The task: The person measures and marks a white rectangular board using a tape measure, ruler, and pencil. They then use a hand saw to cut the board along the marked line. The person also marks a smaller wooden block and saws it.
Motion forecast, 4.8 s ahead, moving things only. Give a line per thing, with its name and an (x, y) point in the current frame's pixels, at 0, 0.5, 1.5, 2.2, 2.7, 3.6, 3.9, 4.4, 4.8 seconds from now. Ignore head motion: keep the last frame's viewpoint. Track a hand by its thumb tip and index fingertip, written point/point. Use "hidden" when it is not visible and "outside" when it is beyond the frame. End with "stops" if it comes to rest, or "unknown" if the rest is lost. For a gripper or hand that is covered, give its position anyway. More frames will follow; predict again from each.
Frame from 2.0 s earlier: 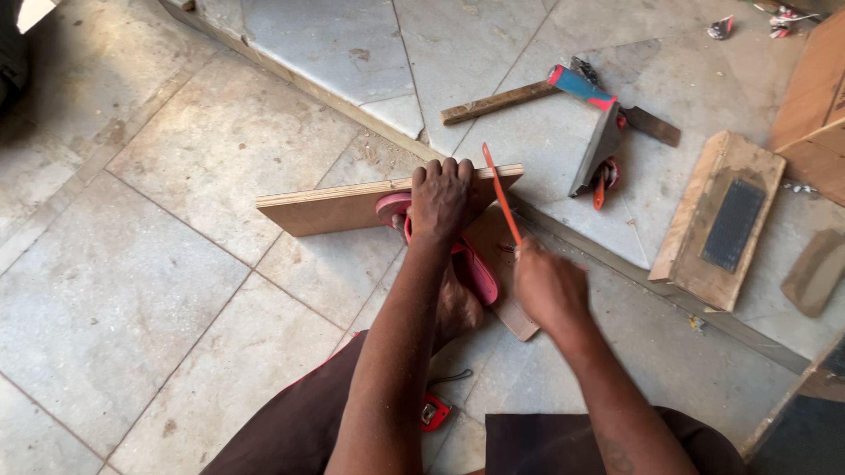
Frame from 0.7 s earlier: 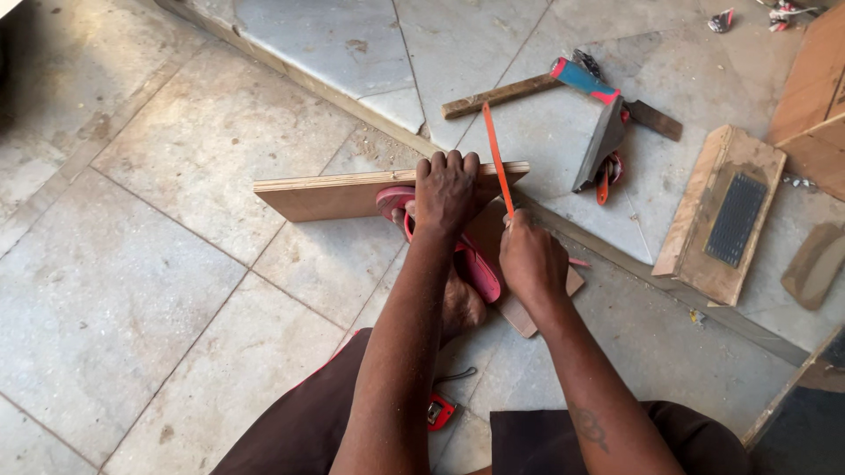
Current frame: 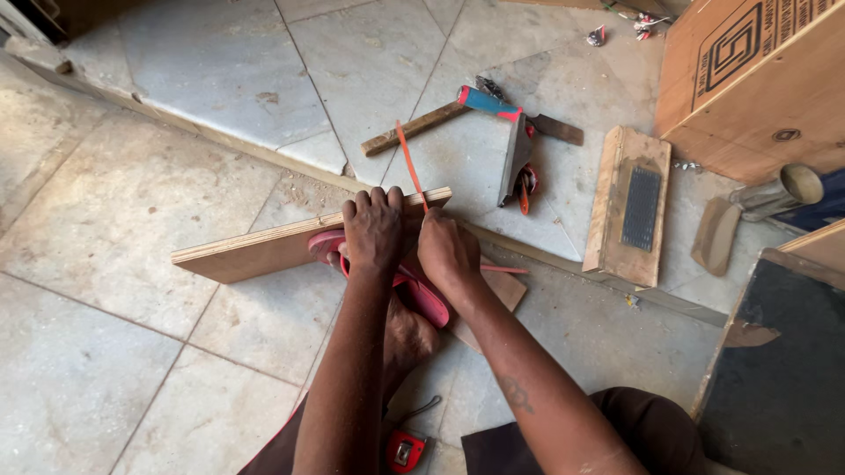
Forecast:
orange hacksaw blade: (417, 183) (419, 192) (429, 222) (460, 265) (428, 210) (426, 208) (418, 188) (410, 179) (422, 200)
left hand: (394, 216)/(390, 206) (393, 212)/(389, 206) (406, 223)/(386, 207) (391, 211)/(388, 204) (391, 210)/(387, 204) (390, 209)/(389, 204) (390, 208)/(388, 201) (399, 223)/(388, 208) (410, 222)/(388, 204)
right hand: (431, 226)/(433, 222) (433, 236)/(437, 235) (442, 273)/(449, 274) (472, 323)/(481, 329) (440, 255)/(444, 255) (433, 243)/(440, 247) (431, 230)/(432, 232) (424, 217)/(428, 222) (433, 238)/(439, 242)

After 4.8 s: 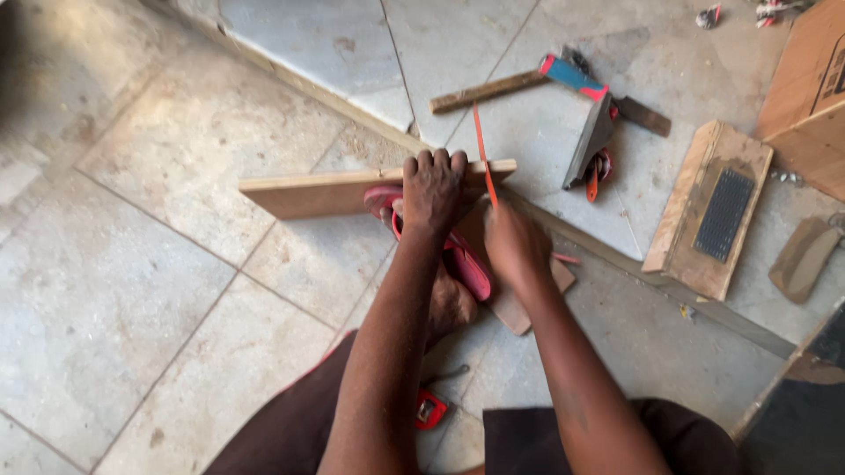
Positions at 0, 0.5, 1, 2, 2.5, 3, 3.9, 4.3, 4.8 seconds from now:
orange hacksaw blade: (487, 172) (492, 190) (493, 199) (489, 186) (488, 181) (484, 162) (486, 174) (493, 202) (482, 155)
left hand: (470, 193)/(452, 170) (453, 178)/(452, 170) stops
right hand: (492, 213)/(496, 219) (493, 232)/(501, 236) (494, 243)/(503, 249) (489, 240)/(497, 242) (492, 226)/(496, 221) (491, 204)/(493, 206) (488, 215)/(493, 218) (497, 253)/(507, 255) (493, 197)/(495, 193)

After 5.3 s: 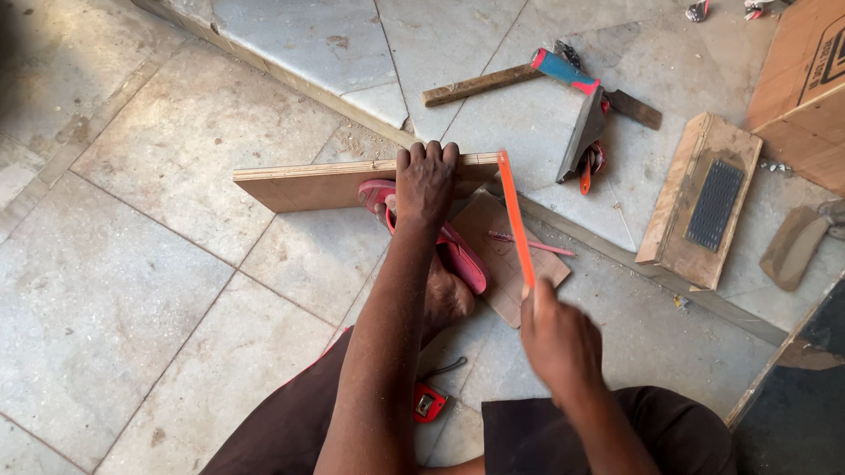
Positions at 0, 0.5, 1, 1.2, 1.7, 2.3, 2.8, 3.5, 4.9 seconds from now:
white laminated plywood board: (368, 181) (366, 184) (363, 183) (364, 183) (362, 218) (368, 207) (373, 209) (370, 189) (366, 188)
orange hacksaw blade: (518, 227) (485, 178) (467, 141) (479, 172) (559, 286) (501, 248) (490, 228) (487, 185) (507, 279)
left hand: (446, 166)/(444, 161) (444, 170)/(443, 165) (448, 177)/(441, 166) (443, 166)/(442, 161) (439, 226)/(438, 218) (440, 231)/(439, 207) (451, 207)/(447, 206) (449, 172)/(448, 174) (447, 171)/(447, 173)
right hand: (524, 293)/(537, 299) (491, 224)/(500, 225) (482, 187)/(483, 187) (485, 219)/(493, 222) (552, 327)/(548, 328) (505, 302)/(510, 291) (497, 279)/(500, 271) (492, 223)/(497, 227) (518, 327)/(523, 327)

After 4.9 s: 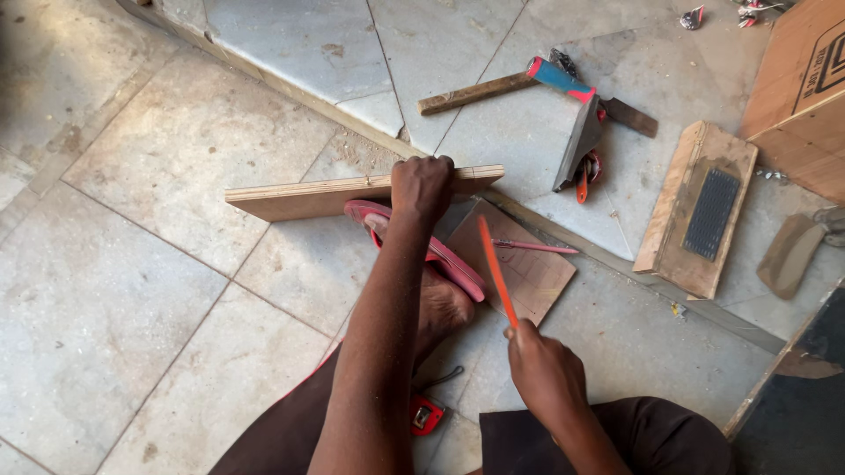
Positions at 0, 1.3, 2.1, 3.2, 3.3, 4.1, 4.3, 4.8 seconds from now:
orange hacksaw blade: (502, 285) (481, 199) (481, 197) (486, 231) (483, 227) (470, 178) (477, 204) (477, 196)
right hand: (513, 333)/(518, 333) (485, 242)/(493, 239) (486, 245)/(499, 249) (493, 250)/(475, 264) (493, 243)/(476, 262) (477, 188)/(466, 209) (486, 230)/(474, 250) (486, 212)/(475, 230)

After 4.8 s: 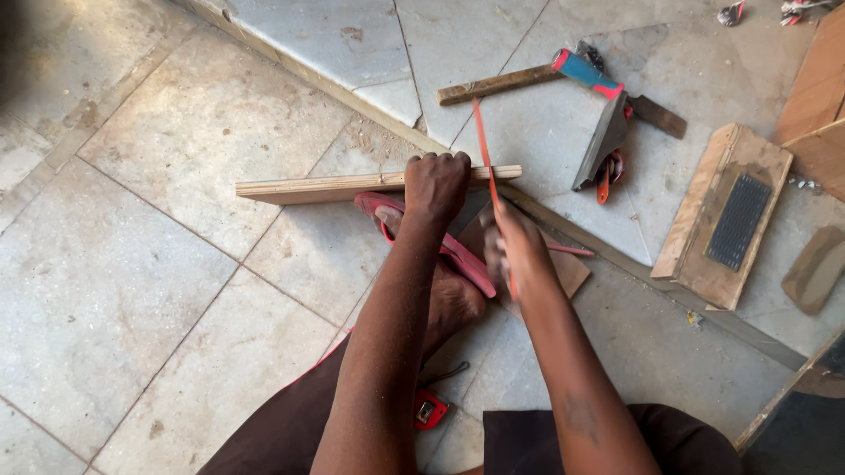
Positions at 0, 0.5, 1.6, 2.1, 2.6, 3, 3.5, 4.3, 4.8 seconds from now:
orange hacksaw blade: (494, 190) (489, 179) (497, 214) (496, 210) (496, 219) (492, 200) (492, 194) (497, 210) (496, 216)
right hand: (503, 206)/(490, 224) (493, 191)/(480, 210) (511, 236)/(492, 251) (508, 228)/(492, 246) (505, 232)/(489, 250) (501, 217)/(486, 235) (501, 208)/(485, 225) (508, 228)/(494, 243) (506, 235)/(488, 250)

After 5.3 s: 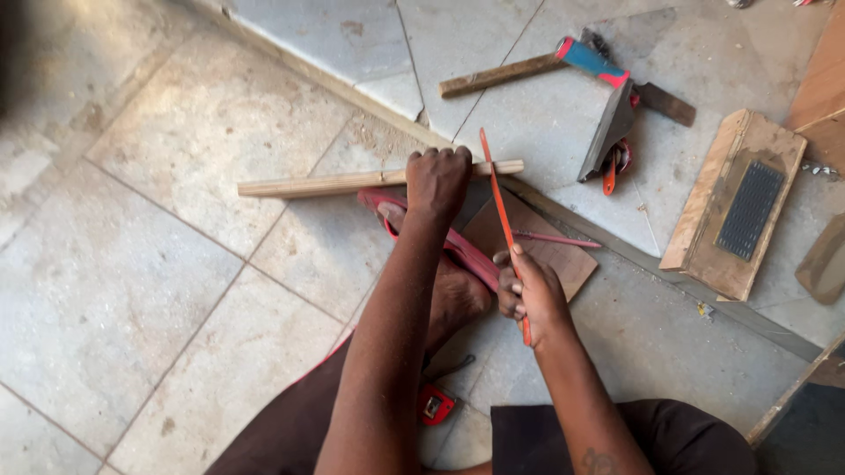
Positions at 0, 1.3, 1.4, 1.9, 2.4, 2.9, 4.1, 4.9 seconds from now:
white laminated plywood board: (379, 181) (398, 202) (406, 215) (381, 194) (371, 195) (312, 265) (400, 420) (349, 354)
orange hacksaw blade: (507, 228) (559, 227) (534, 230) (530, 179) (516, 169) (426, 124) (639, 414) (496, 333)
left hand: (456, 165)/(455, 167) (425, 243)/(435, 207) (426, 250)/(437, 214) (443, 258)/(433, 216) (439, 253)/(429, 214) (381, 258)/(344, 200) (329, 365)/(308, 347) (240, 259)/(236, 273)
right hand: (517, 243)/(497, 259) (544, 251)/(532, 259) (511, 257)/(506, 259) (503, 235)/(506, 213) (493, 229)/(497, 203) (442, 254)/(451, 206) outside/(596, 438) (491, 385)/(495, 367)

